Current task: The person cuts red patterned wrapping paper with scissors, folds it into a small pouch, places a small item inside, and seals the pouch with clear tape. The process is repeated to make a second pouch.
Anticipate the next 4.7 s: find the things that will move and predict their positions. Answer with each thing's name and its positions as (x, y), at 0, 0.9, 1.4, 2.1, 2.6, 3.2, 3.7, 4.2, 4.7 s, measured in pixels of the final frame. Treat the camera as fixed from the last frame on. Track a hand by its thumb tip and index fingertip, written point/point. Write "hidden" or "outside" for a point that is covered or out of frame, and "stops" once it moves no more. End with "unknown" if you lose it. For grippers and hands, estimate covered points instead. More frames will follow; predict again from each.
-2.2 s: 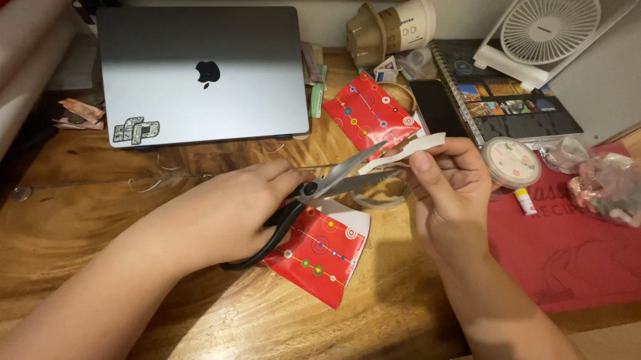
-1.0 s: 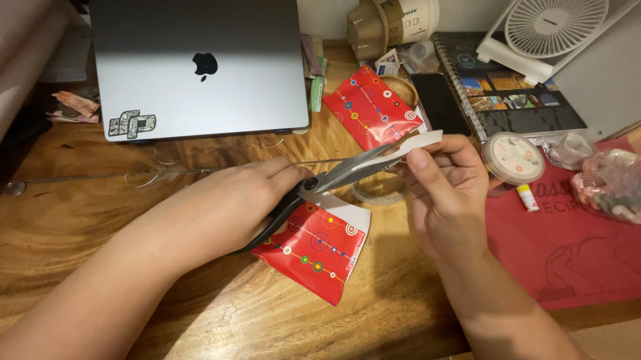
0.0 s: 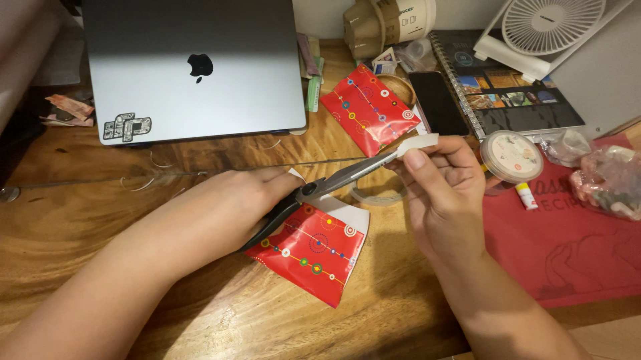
black-handled scissors: (304, 193) (314, 141) (321, 149) (285, 139) (289, 143) (324, 154) (339, 161) stops
red patterned paper pouch: (312, 248) (312, 248) (312, 248) (312, 248) (312, 248) (312, 248) (307, 229) (307, 233) (308, 235)
white tape strip with a wide end: (408, 148) (391, 157) (374, 165) (409, 159) (412, 156) (397, 149) stops
thin white tape sliver: hidden hidden (349, 181) (317, 162) (318, 169) (335, 192) (345, 198) hidden hidden
left hand: (275, 210)/(298, 182) (346, 181)/(326, 164) (338, 187)/(323, 174) (307, 173)/(290, 159) (304, 184)/(289, 168) (317, 187)/(326, 174) (324, 194)/(333, 181) (326, 194)/(337, 179) (325, 199)/(328, 174)
right hand: (421, 155)/(426, 144) (407, 159)/(417, 146) (386, 165)/(399, 156) (409, 160)/(427, 132) (407, 165)/(442, 107) (365, 217)/(370, 203) (365, 221)/(356, 197) (365, 225)/(346, 201) (366, 222)/(347, 203)

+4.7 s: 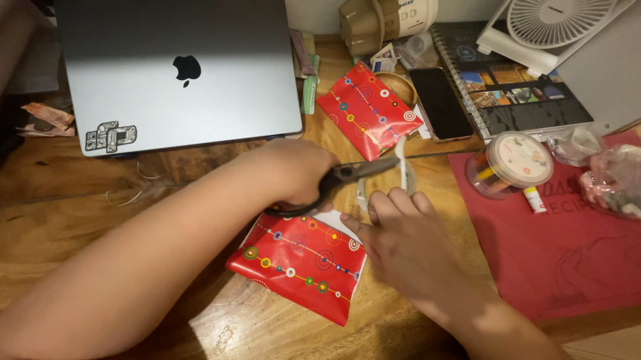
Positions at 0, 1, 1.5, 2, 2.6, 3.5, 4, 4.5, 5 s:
black-handled scissors: (335, 176) (166, 212) (130, 233) stops
red patterned paper pouch: (301, 259) (290, 268) (273, 293) (312, 284) (318, 298) (314, 298) (312, 298) (315, 245) (326, 241)
left hand: (320, 212)/(323, 185) (124, 213)/(157, 185) (301, 219)/(290, 216) (314, 241)/(309, 230) (315, 254)/(313, 238) (320, 251)/(315, 242) (323, 250)/(313, 245) (192, 160)/(174, 162) (303, 231)/(321, 202)
right hand: (363, 238)/(342, 218) (349, 227)/(357, 220) (339, 221)/(338, 221) (341, 222)/(340, 214) (338, 240)/(340, 232) (334, 243)/(333, 237) (335, 244)/(334, 237) (359, 209)/(357, 202) (365, 191)/(362, 180)

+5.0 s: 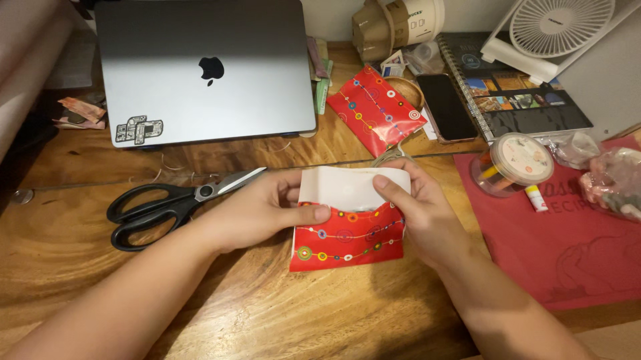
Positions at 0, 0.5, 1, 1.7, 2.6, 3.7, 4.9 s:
red patterned paper pouch: (350, 218) (344, 215) (337, 200) (342, 201) (347, 206) (339, 215) (329, 230)
left hand: (326, 213)/(340, 190) (312, 191)/(326, 204) (299, 176)/(316, 189) (297, 177)/(319, 164) (293, 185)/(325, 155) (281, 188)/(298, 207) (340, 215)/(327, 210)
right hand: (381, 180)/(377, 172) (382, 176)/(374, 172) (386, 181)/(363, 177) (395, 181)/(371, 169) (412, 174)/(396, 161) (374, 186)/(401, 188) (362, 190)/(382, 135)

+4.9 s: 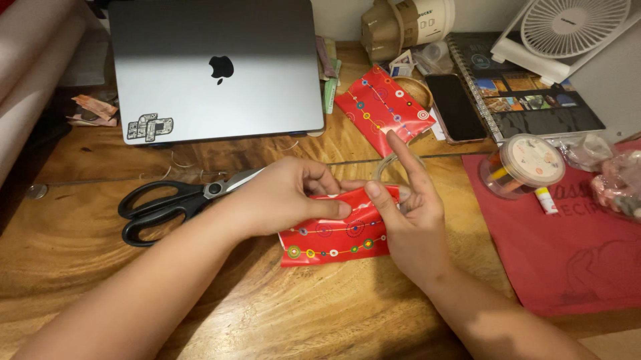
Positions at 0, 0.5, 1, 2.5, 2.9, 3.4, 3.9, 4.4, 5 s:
red patterned paper pouch: (335, 228) (339, 221) (334, 231) (349, 231) (348, 223) (357, 188) (361, 193) (376, 171) (384, 158)
left hand: (347, 213)/(334, 209) (333, 207)/(330, 201) (334, 216)/(324, 210) (343, 215)/(324, 215) (341, 218)/(332, 202) (300, 159)/(299, 136) (321, 167)/(312, 174) (347, 199)/(346, 164) (334, 227)/(357, 188)
right hand: (369, 188)/(391, 134) (362, 198)/(363, 200) (356, 201)/(355, 205) (371, 206)/(372, 205) (377, 195)/(371, 194) (415, 157)/(413, 156) (417, 156)/(442, 107) (477, 152)/(452, 117) (380, 192)/(375, 153)

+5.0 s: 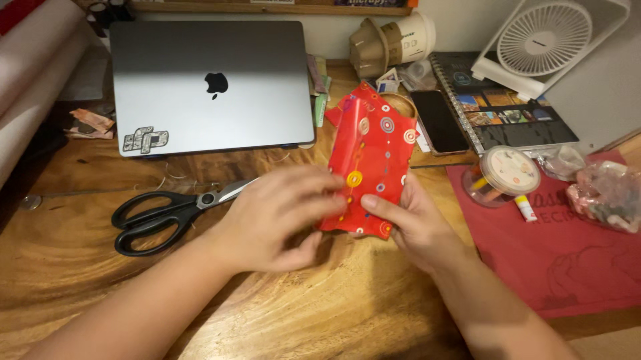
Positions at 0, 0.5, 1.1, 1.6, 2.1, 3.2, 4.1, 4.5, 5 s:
red patterned paper pouch: (369, 168) (357, 160) (355, 154) (352, 147) (363, 145) (272, 119) (342, 154) (298, 93) (309, 74)
red patterned paper pouch: (361, 102) (361, 102) (361, 102) (361, 102) (361, 102) (361, 102) (361, 102) (371, 119) (387, 111)
clear tape roll: (384, 203) (384, 203) (384, 203) (384, 203) (384, 203) (395, 191) (392, 239) stops
left hand: (322, 233)/(342, 196) (315, 177)/(312, 147) (296, 157)/(301, 161) (288, 153)/(292, 157) (295, 150)/(302, 152) (215, 101)/(221, 107) (307, 118)/(305, 122) (267, 50)/(266, 55) (277, 36)/(280, 40)
right hand: (366, 200)/(361, 164) (400, 166)/(409, 151) (410, 158)/(405, 158) (408, 160)/(404, 160) (419, 152)/(409, 153) (414, 205)/(414, 200) (424, 159)/(424, 157) (375, 135)/(394, 88) (400, 106)/(393, 94)

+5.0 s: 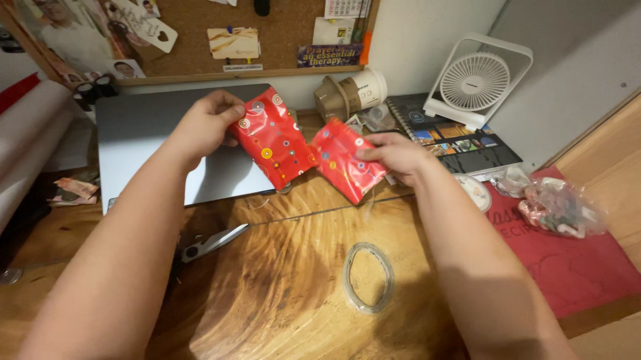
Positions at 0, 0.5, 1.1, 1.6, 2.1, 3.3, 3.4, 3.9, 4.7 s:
red patterned paper pouch: (272, 138) (315, 143) (310, 198) (310, 198) (310, 198) (310, 198) (310, 198) (314, 197) (339, 205)
red patterned paper pouch: (348, 160) (395, 119) (386, 114) (398, 114) (381, 121) (365, 151) (365, 151) (364, 152) (365, 147)
white tape strip with a wide end: (369, 206) (357, 184) (341, 151) (339, 155) (337, 159) (290, 153) (300, 153) (273, 140) (304, 127)
left hand: (243, 108)/(246, 111) (292, 110)/(294, 111) (343, 160)/(336, 141) (314, 168)/(308, 154) (318, 170)/(312, 162) (293, 198)/(275, 162) (301, 220)/(280, 163) (296, 227)/(266, 153) (297, 194)/(289, 138)
right hand: (359, 155)/(353, 144) (407, 132)/(409, 123) (400, 132)/(398, 125) (408, 132)/(408, 124) (394, 138)/(393, 131) (384, 156)/(383, 148) (383, 157)/(382, 148) (382, 158)/(381, 150) (386, 153)/(382, 143)

